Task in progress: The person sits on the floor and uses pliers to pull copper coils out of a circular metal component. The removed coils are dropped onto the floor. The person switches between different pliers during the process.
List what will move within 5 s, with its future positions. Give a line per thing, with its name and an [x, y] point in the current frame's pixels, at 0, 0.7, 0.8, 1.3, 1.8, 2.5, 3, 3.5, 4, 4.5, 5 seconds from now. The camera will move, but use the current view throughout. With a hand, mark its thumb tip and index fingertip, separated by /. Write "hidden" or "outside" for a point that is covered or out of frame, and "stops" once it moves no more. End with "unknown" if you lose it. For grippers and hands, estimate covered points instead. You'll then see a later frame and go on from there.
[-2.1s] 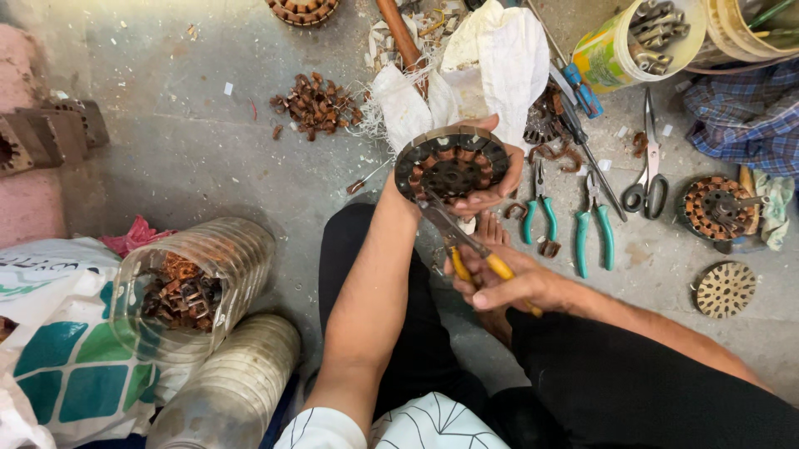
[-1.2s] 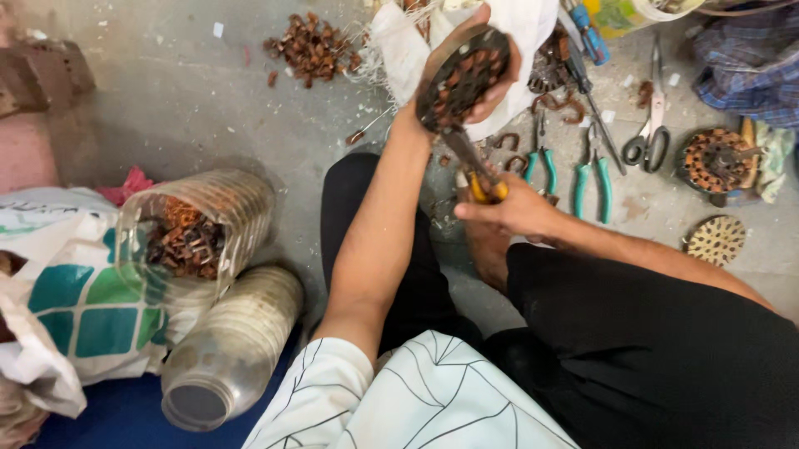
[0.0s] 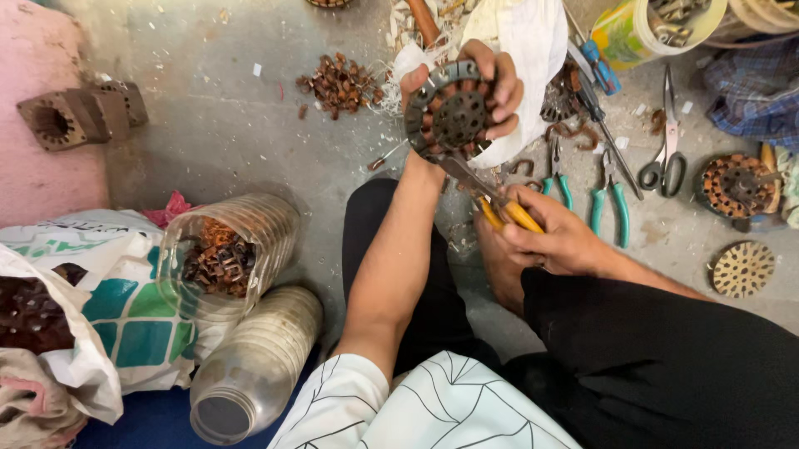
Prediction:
round metal stator with copper coils: [452, 112] [450, 94] [438, 91] [442, 96] [449, 108] [458, 113] [432, 88] [435, 94] [442, 108] [457, 115] [445, 97]
yellow-handled cutting pliers: [484, 195] [480, 201] [477, 196] [472, 181] [477, 187] [471, 201] [477, 169] [471, 177] [470, 185] [465, 192] [477, 187]
left hand: [412, 71]/[478, 85] [413, 34]/[473, 54] [406, 31]/[465, 51] [421, 42]/[477, 76] [442, 45]/[488, 100] [447, 42]/[492, 102] [389, 46]/[439, 41] [431, 49]/[462, 61] [454, 56]/[482, 98] [474, 51]/[493, 110] [435, 33]/[472, 75]
right hand: [510, 231]/[504, 221] [535, 266]/[505, 228] [536, 269]/[505, 227] [577, 207]/[497, 211] [539, 221]/[498, 206] [454, 249]/[480, 238] [521, 235]/[490, 205] [555, 228]/[483, 206] [527, 223]/[481, 215] [472, 231]/[444, 236] [484, 216]/[487, 201]

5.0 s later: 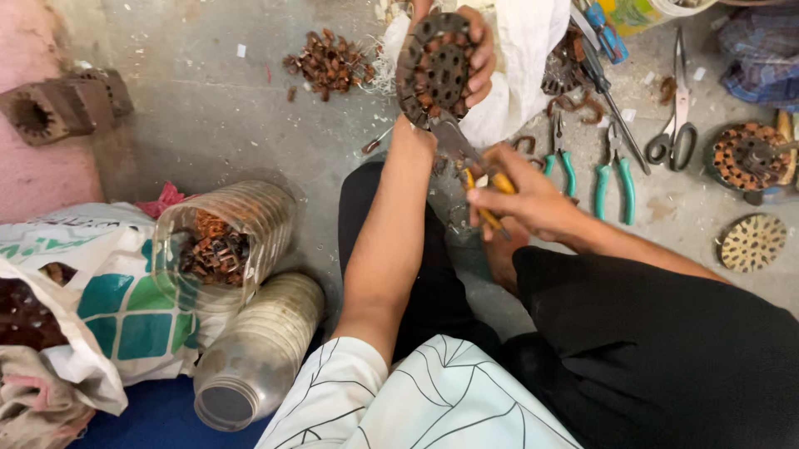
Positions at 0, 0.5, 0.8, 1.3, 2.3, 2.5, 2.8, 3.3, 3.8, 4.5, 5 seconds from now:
round metal stator with copper coils: [436, 70] [434, 58] [419, 60] [431, 66] [464, 92] [468, 86] [442, 71] [416, 63] [440, 90] [456, 101] [432, 64]
yellow-handled cutting pliers: [473, 165] [460, 154] [466, 151] [459, 157] [468, 174] [476, 181] [480, 164] [469, 169] [471, 174] [468, 179] [477, 153]
left hand: outside/[465, 44] [378, 15]/[432, 4] [369, 4]/[430, 10] [401, 1]/[458, 28] [459, 13]/[504, 81] [456, 8]/[505, 69] [405, 1]/[467, 31] outside/[423, 15] [429, 16]/[476, 80] [465, 34]/[492, 103] [397, 18]/[446, 20]
right hand: [481, 196]/[484, 180] [544, 213]/[483, 186] [539, 219]/[483, 187] [584, 170]/[468, 173] [488, 238]/[449, 226] [466, 231]/[481, 220] [488, 197]/[487, 185] [534, 236]/[481, 205] [573, 193]/[470, 198] [478, 226]/[450, 219] [488, 188]/[491, 172]

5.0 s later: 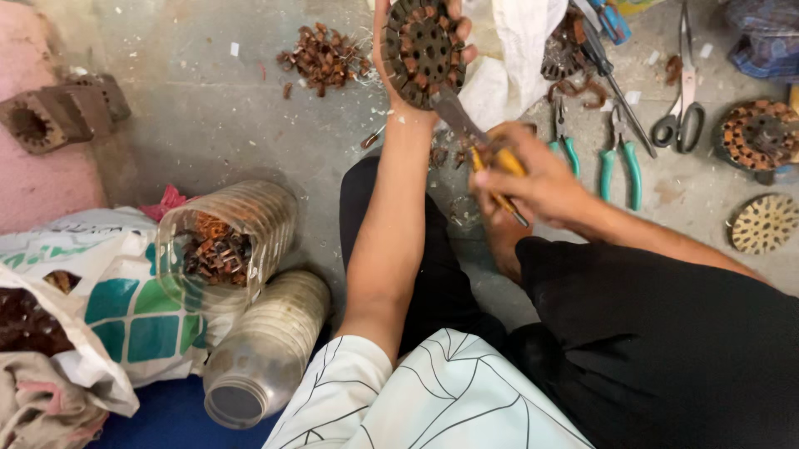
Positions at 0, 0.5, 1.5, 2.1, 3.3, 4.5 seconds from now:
round metal stator with copper coils: [423, 51] [424, 50] [439, 77] [448, 79] [428, 80] [428, 56]
yellow-handled cutting pliers: [474, 142] [464, 156] [467, 167] [470, 166] [461, 172] [472, 158]
left hand: [383, 5]/[434, 4] [413, 8]/[456, 4] [445, 9]/[484, 82] [457, 15]/[482, 81] [433, 15]/[471, 68] [403, 16]/[438, 23]
right hand: [487, 178]/[490, 161] [561, 217]/[486, 190] [570, 182]/[458, 165] [481, 190]/[452, 197] [520, 228]/[463, 193] [543, 231]/[480, 191]

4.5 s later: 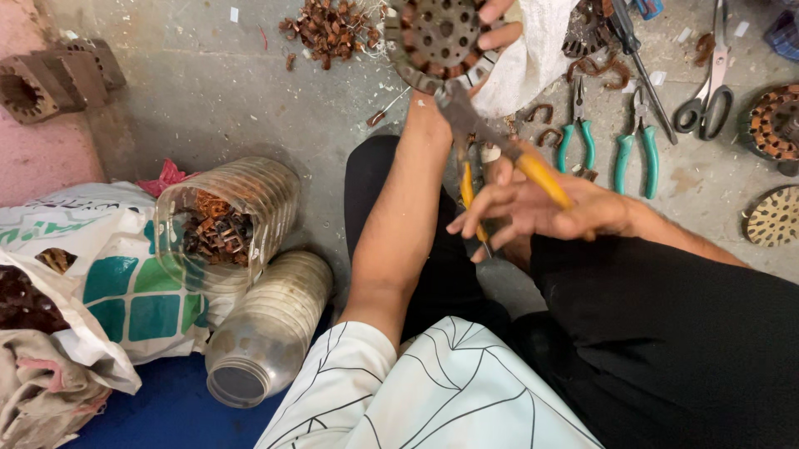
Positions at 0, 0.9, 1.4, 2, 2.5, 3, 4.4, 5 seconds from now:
round metal stator with copper coils: [441, 35] [441, 65] [467, 73] [464, 28] [438, 25] [456, 49] [474, 64] [435, 34]
yellow-handled cutting pliers: [484, 147] [479, 156] [482, 162] [510, 119] [488, 134] [481, 146] [489, 157] [497, 129]
left hand: outside [468, 3]/[491, 53] [486, 10]/[512, 71] outside outside outside/[514, 13] [472, 9]/[525, 56] outside
right hand: [558, 226]/[490, 181] [553, 191]/[484, 182] [495, 220]/[462, 210] [512, 161]/[527, 166] [571, 209]/[510, 178] [604, 201]/[506, 184] [488, 206]/[496, 214] [511, 185]/[514, 167]

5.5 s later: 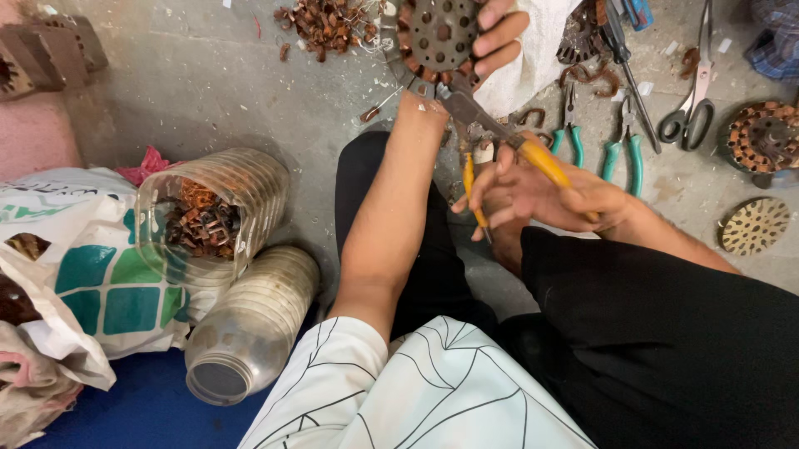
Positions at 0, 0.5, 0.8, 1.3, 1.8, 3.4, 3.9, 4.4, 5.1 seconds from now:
round metal stator with copper coils: [437, 36] [450, 42] [469, 54] [470, 68] [457, 39] hidden hidden [431, 3] [407, 95]
yellow-handled cutting pliers: [487, 140] [492, 137] [489, 147] [487, 158] [492, 142] [505, 28] [434, 25] [518, 80] [469, 175]
left hand: outside outside/[496, 17] outside/[513, 60] outside/[515, 71] outside/[502, 10] unknown
right hand: [565, 203]/[493, 170] [617, 175]/[504, 167] [596, 160]/[497, 170] [501, 187]/[471, 169] [480, 190]/[497, 179] [416, 50]/[456, 79] [363, 23]/[419, 65] [537, 151]/[511, 70] [502, 242]/[469, 194]

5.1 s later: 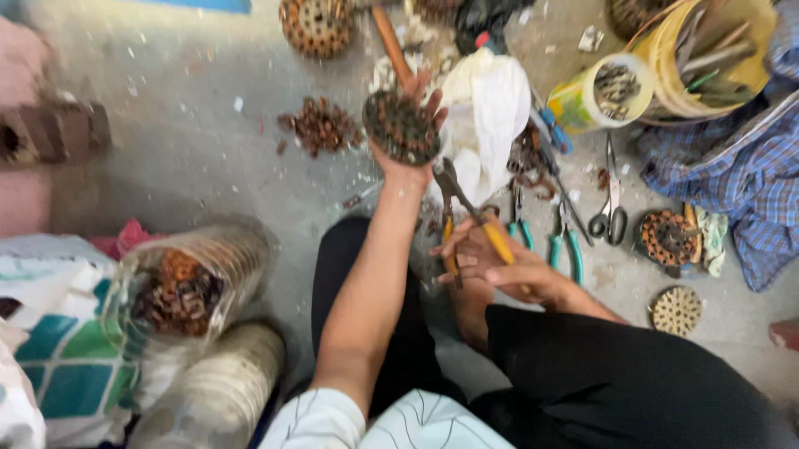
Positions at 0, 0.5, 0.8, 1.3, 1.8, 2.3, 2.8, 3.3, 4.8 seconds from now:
round metal stator with copper coils: [401, 126] [438, 82] [445, 90] [461, 97] [456, 106] [465, 78] [458, 74] [448, 71] [455, 114]
yellow-handled cutting pliers: [462, 212] [469, 189] [467, 185] [468, 185] [467, 194] [474, 179] [480, 175] [490, 165] [476, 193]
left hand: [372, 109]/[409, 79] [431, 41]/[482, 40] [439, 34]/[494, 57] [486, 39]/[526, 103] [489, 45]/[517, 111] [481, 9]/[518, 71] [398, 16]/outside [390, 19]/[450, 16] [461, 36]/[495, 101]
right hand: [490, 279]/[459, 229] [539, 253]/[473, 204] [582, 214]/[477, 198] [565, 193]/[469, 190] [495, 215]/[447, 198] [455, 228]/[480, 227] [472, 211]/[485, 206] [499, 210]/[493, 199] [520, 242]/[479, 190]

